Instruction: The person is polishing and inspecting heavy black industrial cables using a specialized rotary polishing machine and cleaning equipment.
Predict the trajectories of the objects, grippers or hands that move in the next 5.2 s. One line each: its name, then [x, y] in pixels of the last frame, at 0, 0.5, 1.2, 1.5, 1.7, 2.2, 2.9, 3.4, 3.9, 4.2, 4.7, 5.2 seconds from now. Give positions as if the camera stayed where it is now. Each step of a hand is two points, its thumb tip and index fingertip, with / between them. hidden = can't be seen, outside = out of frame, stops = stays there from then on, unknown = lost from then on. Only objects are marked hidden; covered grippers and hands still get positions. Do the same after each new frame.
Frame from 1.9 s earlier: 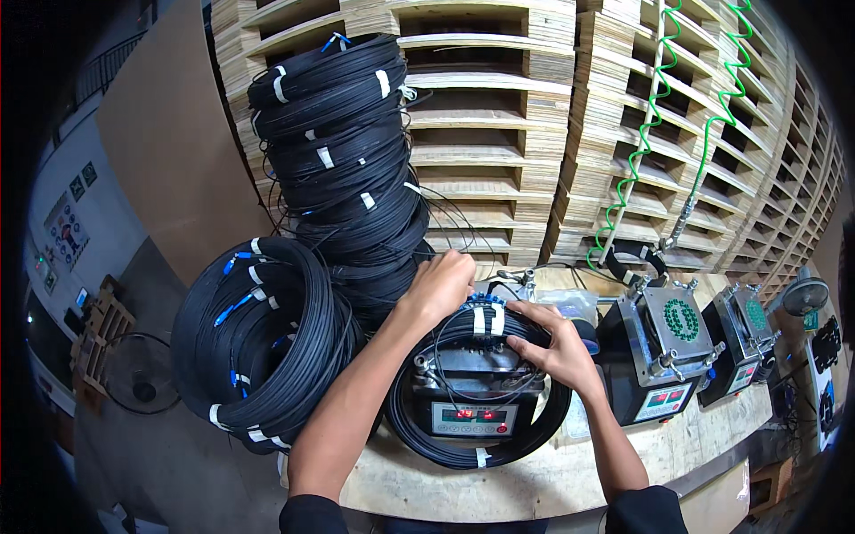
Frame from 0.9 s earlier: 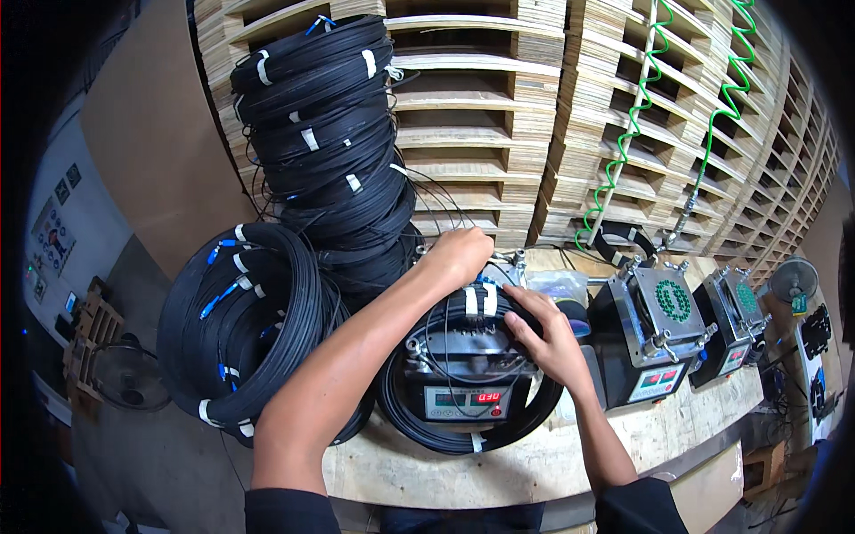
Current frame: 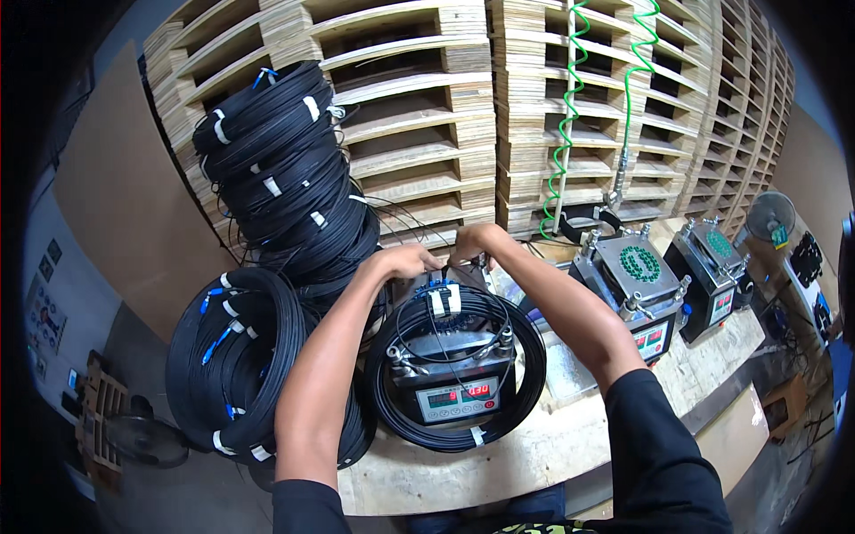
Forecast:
steel clamp lever: hidden hidden hidden hidden hidden [401, 270] [397, 268] [402, 267] [384, 270] stops
left hand: [410, 270]/[435, 265] [411, 266]/[440, 267] [421, 271]/[450, 268] [418, 272]/[445, 269] [421, 271]/[447, 268] [406, 234]/[422, 250] [362, 254]/[370, 257] [374, 250]/[381, 262] [368, 262]/[364, 252] [408, 353]/[401, 349] [388, 367]/[387, 353] [389, 380]/[380, 370]
right hand: [448, 262]/[465, 255] [486, 239]/[483, 236] [486, 242]/[478, 240] [482, 241]/[472, 234] [477, 242]/[467, 232] [468, 271]/[485, 227] [470, 268]/[484, 231] [473, 266]/[485, 232] [469, 268]/[483, 233] [513, 269]/[508, 251] [529, 307]/[522, 296] [529, 309]/[523, 299]

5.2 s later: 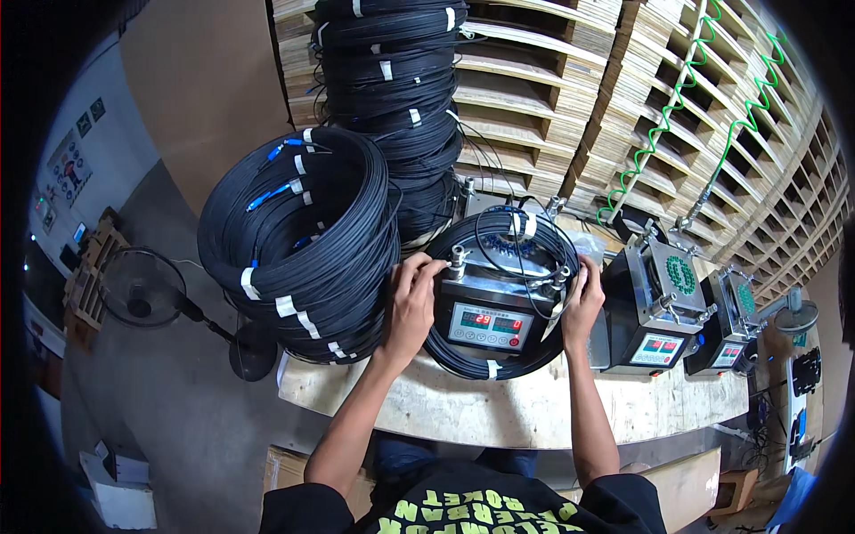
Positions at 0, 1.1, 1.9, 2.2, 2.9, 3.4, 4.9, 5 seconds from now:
steel clamp lever: [450, 262] [443, 264] [432, 263] [431, 265] [431, 265] [431, 265] [439, 253] [440, 254]
left hand: [443, 280]/[438, 268] [451, 280]/[438, 248] [441, 265]/[432, 238] [439, 267]/[431, 240] [439, 268]/[433, 242] [440, 268]/[432, 240] [439, 272]/[431, 243] [433, 276]/[426, 248]
right hand: [586, 267]/[583, 257] [555, 292]/[579, 279] [566, 305]/[577, 293] [574, 304]/[587, 292] [569, 296]/[576, 295] [568, 297]/[577, 299] [532, 332]/[543, 323] [571, 322]/[578, 315]

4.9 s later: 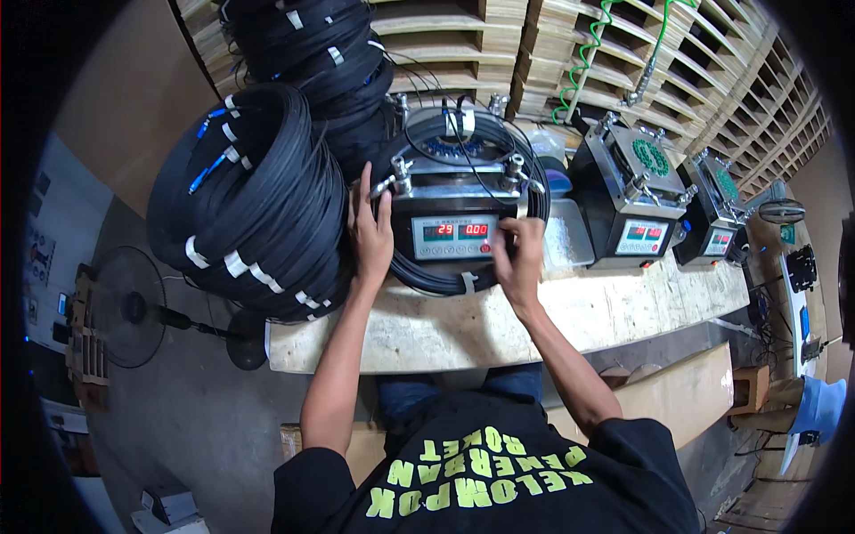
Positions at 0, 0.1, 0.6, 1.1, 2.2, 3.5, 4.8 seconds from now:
left hand: [386, 194]/[372, 167] [382, 200]/[367, 174] [373, 211]/[367, 185] [364, 192]/[362, 170] [394, 214]/[370, 186] [384, 102]/[390, 108] [415, 97]/[395, 101]
right hand: [500, 235]/[509, 223] [539, 217]/[545, 208] [554, 183]/[541, 178] [553, 180]/[538, 192] [551, 184]/[554, 175] [491, 99]/[497, 112] [513, 97]/[509, 106]

